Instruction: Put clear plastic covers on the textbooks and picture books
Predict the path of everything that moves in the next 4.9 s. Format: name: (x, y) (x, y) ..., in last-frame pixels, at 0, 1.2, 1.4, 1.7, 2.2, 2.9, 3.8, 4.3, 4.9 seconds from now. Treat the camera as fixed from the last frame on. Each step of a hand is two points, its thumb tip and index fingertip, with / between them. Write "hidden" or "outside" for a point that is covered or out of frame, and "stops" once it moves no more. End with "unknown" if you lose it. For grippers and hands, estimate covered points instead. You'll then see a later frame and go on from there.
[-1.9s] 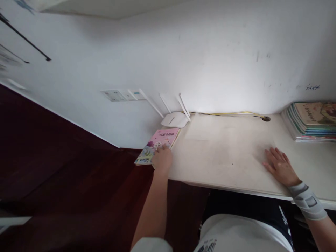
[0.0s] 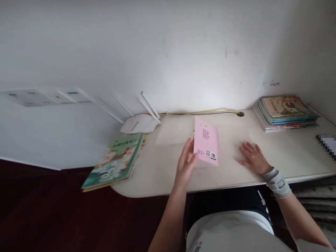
pink picture book: (206, 143) (214, 146) (214, 146) (214, 148) (213, 150) (215, 149) (218, 148) (222, 146) (222, 146)
left hand: (198, 153)/(190, 139) (238, 157)/(242, 148) (232, 157)/(237, 149) (234, 160)/(239, 153) (234, 159)/(238, 152) (235, 159)/(241, 152) (230, 160)/(238, 153) (235, 161)/(234, 146) (194, 153)/(196, 144)
right hand: (240, 161)/(240, 147) (246, 152)/(242, 145) (244, 152)/(242, 144) (244, 152)/(242, 144) (243, 154)/(241, 145) (243, 153)/(242, 144) (243, 153)/(243, 145) (245, 152)/(244, 143) (225, 153)/(223, 147)

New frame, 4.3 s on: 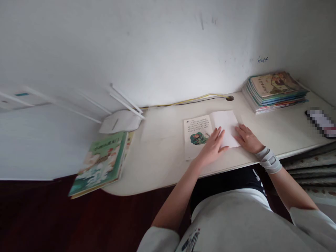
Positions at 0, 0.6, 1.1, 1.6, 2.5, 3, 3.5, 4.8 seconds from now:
left hand: (226, 147)/(224, 132) (183, 144)/(185, 135) (185, 145)/(187, 139) (186, 145)/(187, 139) (187, 145)/(189, 137) (186, 145)/(189, 138) (188, 145)/(190, 137) (206, 132)/(206, 117)
right hand: (236, 137)/(235, 128) (216, 140)/(213, 135) (218, 138)/(217, 134) (217, 138)/(215, 130) (220, 138)/(219, 131) (217, 125)/(215, 118) (221, 134)/(218, 127) (225, 131)/(221, 128)

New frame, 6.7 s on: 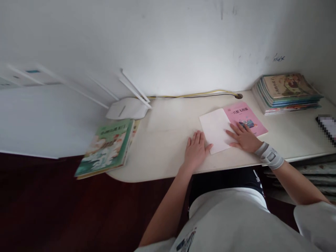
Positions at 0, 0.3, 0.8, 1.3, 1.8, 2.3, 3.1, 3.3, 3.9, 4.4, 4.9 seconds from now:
pink picture book: (231, 126) (231, 127) (231, 126) (231, 125) (232, 124) (233, 124) (235, 122) (238, 120) (237, 120) (237, 121) (239, 122)
left hand: (210, 145)/(202, 134) (211, 149)/(203, 138) (214, 147)/(208, 135) (211, 142)/(212, 131) (213, 144)/(210, 131) (213, 142)/(211, 129) (214, 142)/(212, 133) (214, 142)/(211, 133) (214, 141)/(212, 134) (213, 141)/(210, 134) (204, 120)/(202, 114)
right hand: (230, 145)/(226, 131) (230, 144)/(228, 131) (217, 146)/(220, 127) (216, 146)/(221, 125) (216, 144)/(220, 125) (218, 142)/(218, 124) (231, 140)/(221, 139) (234, 137)/(226, 133) (233, 139)/(225, 135) (234, 141)/(230, 138) (232, 141)/(229, 138)

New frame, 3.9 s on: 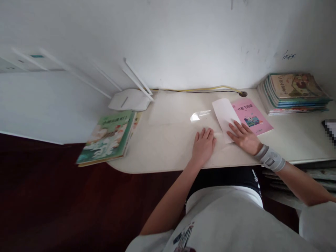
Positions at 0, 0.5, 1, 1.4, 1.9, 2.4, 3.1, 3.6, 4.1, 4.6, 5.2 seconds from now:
pink picture book: (240, 119) (240, 120) (241, 121) (242, 123) (241, 124) (239, 126) (240, 129) (241, 129) (243, 130) (243, 129) (237, 131)
clear plastic book cover: (218, 129) (218, 130) (217, 131) (217, 131) (217, 132) (217, 131) (217, 132) (218, 132) (230, 132) (231, 132) (227, 131)
left hand: (215, 139)/(213, 131) (214, 139)/(212, 131) (206, 117)/(205, 110) (207, 113)/(196, 102) (207, 115)/(199, 106) (214, 117)/(213, 112) (210, 114)/(211, 109) (208, 115)/(210, 109) (247, 153)/(246, 138) (234, 148)/(239, 139) (231, 152)/(236, 142)
right hand: (234, 138)/(227, 133) (235, 140)/(231, 136) (234, 140)/(230, 136) (233, 141)/(230, 136) (232, 143)/(229, 139) (219, 111)/(217, 101) (222, 113)/(220, 110) (221, 112)/(219, 107) (227, 117)/(225, 112) (227, 115)/(226, 108) (224, 115)/(225, 108)

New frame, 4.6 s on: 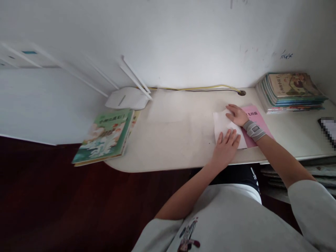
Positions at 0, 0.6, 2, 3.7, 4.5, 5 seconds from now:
pink picture book: (242, 127) (237, 129) (235, 131) (240, 130) (252, 128) (251, 130)
clear plastic book cover: (231, 130) (227, 130) (225, 131) (229, 130) (252, 128) (253, 129)
left hand: (233, 145)/(238, 137) (231, 149)/(235, 140) (234, 151)/(238, 143) (200, 133)/(200, 137) (259, 133)/(253, 120) (235, 113)/(234, 110)
right hand: (226, 114)/(225, 107) (223, 114)/(224, 107) (219, 120)/(222, 110) unknown

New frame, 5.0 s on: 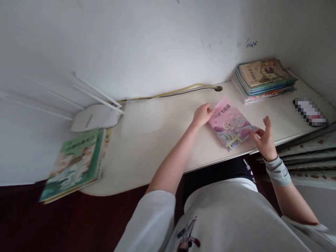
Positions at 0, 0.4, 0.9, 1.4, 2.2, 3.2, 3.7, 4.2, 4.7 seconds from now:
pink picture book: (230, 124) (217, 132) (216, 133) (215, 136) (219, 136) (216, 134) stops
clear plastic book cover: (233, 123) (218, 130) (218, 130) (216, 133) (220, 133) (217, 131) (217, 130) (216, 129) (214, 130)
left hand: (213, 110)/(212, 107) (193, 133)/(193, 135) (194, 128)/(193, 135) (189, 125)/(190, 125) (233, 124)/(231, 126) (199, 122)/(195, 125) (194, 123)/(189, 127) (188, 125)/(186, 127) (178, 102)/(185, 104)
right hand: (250, 132)/(266, 116) (237, 122)/(240, 129) (242, 105)/(235, 112) (233, 119)/(232, 117) (257, 115)/(249, 122) (240, 145)/(243, 148) (242, 143)/(245, 146) (196, 173)/(190, 160) (204, 165)/(199, 149)

